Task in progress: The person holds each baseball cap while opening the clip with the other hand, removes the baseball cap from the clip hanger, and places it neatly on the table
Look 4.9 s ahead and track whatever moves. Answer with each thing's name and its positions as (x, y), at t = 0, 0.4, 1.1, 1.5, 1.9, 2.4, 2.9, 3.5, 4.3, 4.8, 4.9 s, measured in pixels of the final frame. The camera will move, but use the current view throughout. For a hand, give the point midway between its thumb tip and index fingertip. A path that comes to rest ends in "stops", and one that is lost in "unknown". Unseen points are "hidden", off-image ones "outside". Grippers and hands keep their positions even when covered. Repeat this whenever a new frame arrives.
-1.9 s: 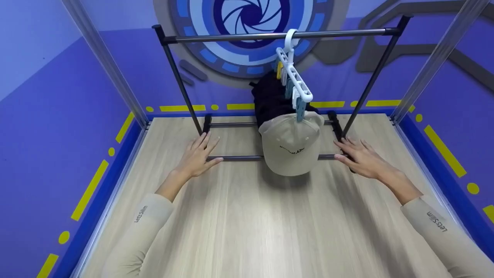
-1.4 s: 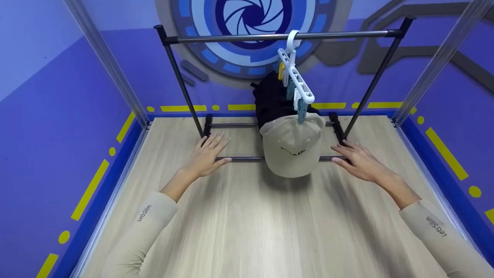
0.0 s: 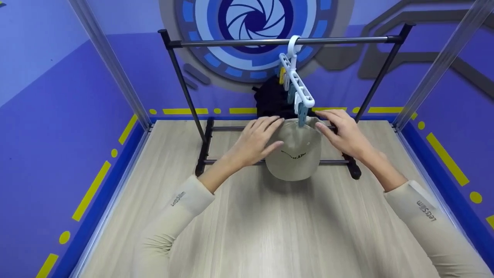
beige baseball cap: (293, 148) (293, 148) (293, 151) (293, 152) (292, 154) (289, 155) (289, 156) (288, 158) (283, 164) (278, 169) (278, 169)
left hand: (286, 133) (294, 127) (297, 128) (297, 128) (296, 129) (297, 130) (297, 130) (297, 133) (295, 141) (291, 143) (290, 144)
right hand: (319, 122) (308, 113) stops

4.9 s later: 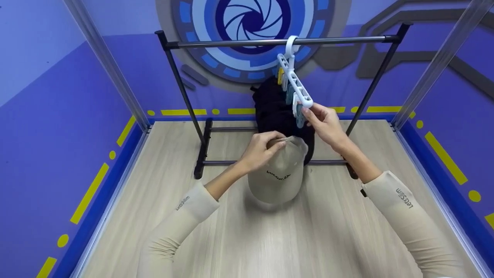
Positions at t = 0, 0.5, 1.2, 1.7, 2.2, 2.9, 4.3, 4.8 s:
beige baseball cap: (276, 170) (272, 174) (250, 180) (237, 185) (229, 186) (223, 189) (212, 190) (220, 195)
left hand: (289, 145) (283, 148) (261, 156) (243, 161) (223, 162) (205, 172) (191, 174) (198, 158)
right hand: (303, 112) (314, 115) (334, 125) (342, 130) (349, 132) (352, 138) (351, 145) (347, 146)

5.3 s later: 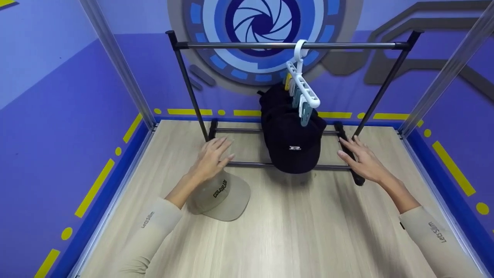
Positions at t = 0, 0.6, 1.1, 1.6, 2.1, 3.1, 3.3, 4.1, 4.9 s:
navy cap with large white R: (295, 142) (295, 142) (295, 142) (295, 142) (296, 145) (294, 149) (294, 149) (289, 154) (284, 161)
left hand: (236, 151) (260, 142) (280, 132) (290, 125) (294, 124) (300, 124) (299, 124) (298, 133) (295, 139)
right hand: (341, 149) (330, 133) (321, 118) (311, 113) (307, 109) (304, 107) (304, 108) (306, 109) (311, 105)

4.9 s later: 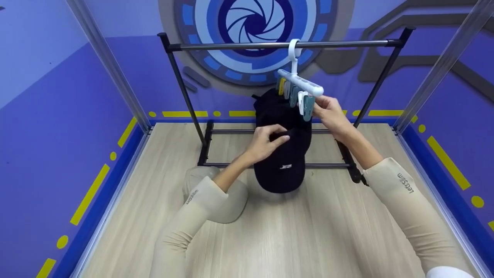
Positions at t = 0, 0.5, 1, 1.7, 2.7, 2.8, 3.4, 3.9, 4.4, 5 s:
navy cap with large white R: (281, 161) (275, 167) (270, 171) (249, 186) (241, 193) (240, 193) (235, 195) stops
left hand: (291, 139) (288, 145) (283, 153) (262, 164) (228, 170) (224, 171) (214, 178) (212, 175) (237, 154) (276, 119)
right hand: (306, 104) (315, 105) (315, 122) (323, 131) (328, 139) (329, 139) (332, 141) unknown

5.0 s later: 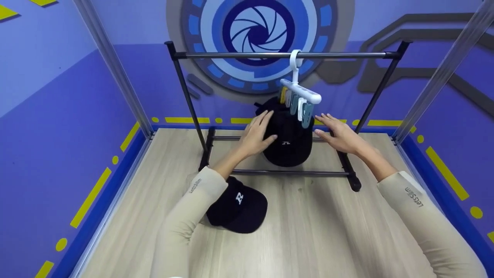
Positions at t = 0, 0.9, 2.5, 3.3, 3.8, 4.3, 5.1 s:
black cap with small white logo: (287, 138) (288, 139) (284, 148) (282, 155) (279, 159) (275, 163) (267, 177)
left hand: (277, 126) (291, 118) (294, 121) (295, 130) (294, 134) (290, 139) (281, 152)
right hand: (317, 127) (302, 111) (302, 104) unknown

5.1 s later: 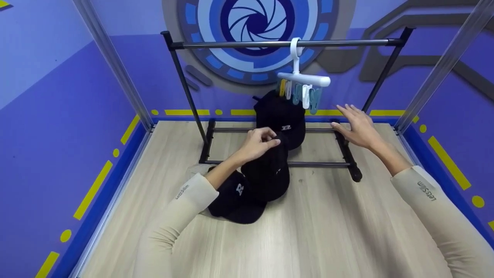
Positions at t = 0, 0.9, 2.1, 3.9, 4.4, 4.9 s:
black cap with small white logo: (267, 168) (259, 183) (251, 193) stops
dark cap with white R logo: (283, 123) (283, 123) (283, 123) (283, 123) (290, 76) (292, 82)
left hand: (280, 143) (256, 160) (231, 180) (283, 106) (288, 106) (291, 109)
right hand: (336, 119) (343, 130) (336, 137) unknown

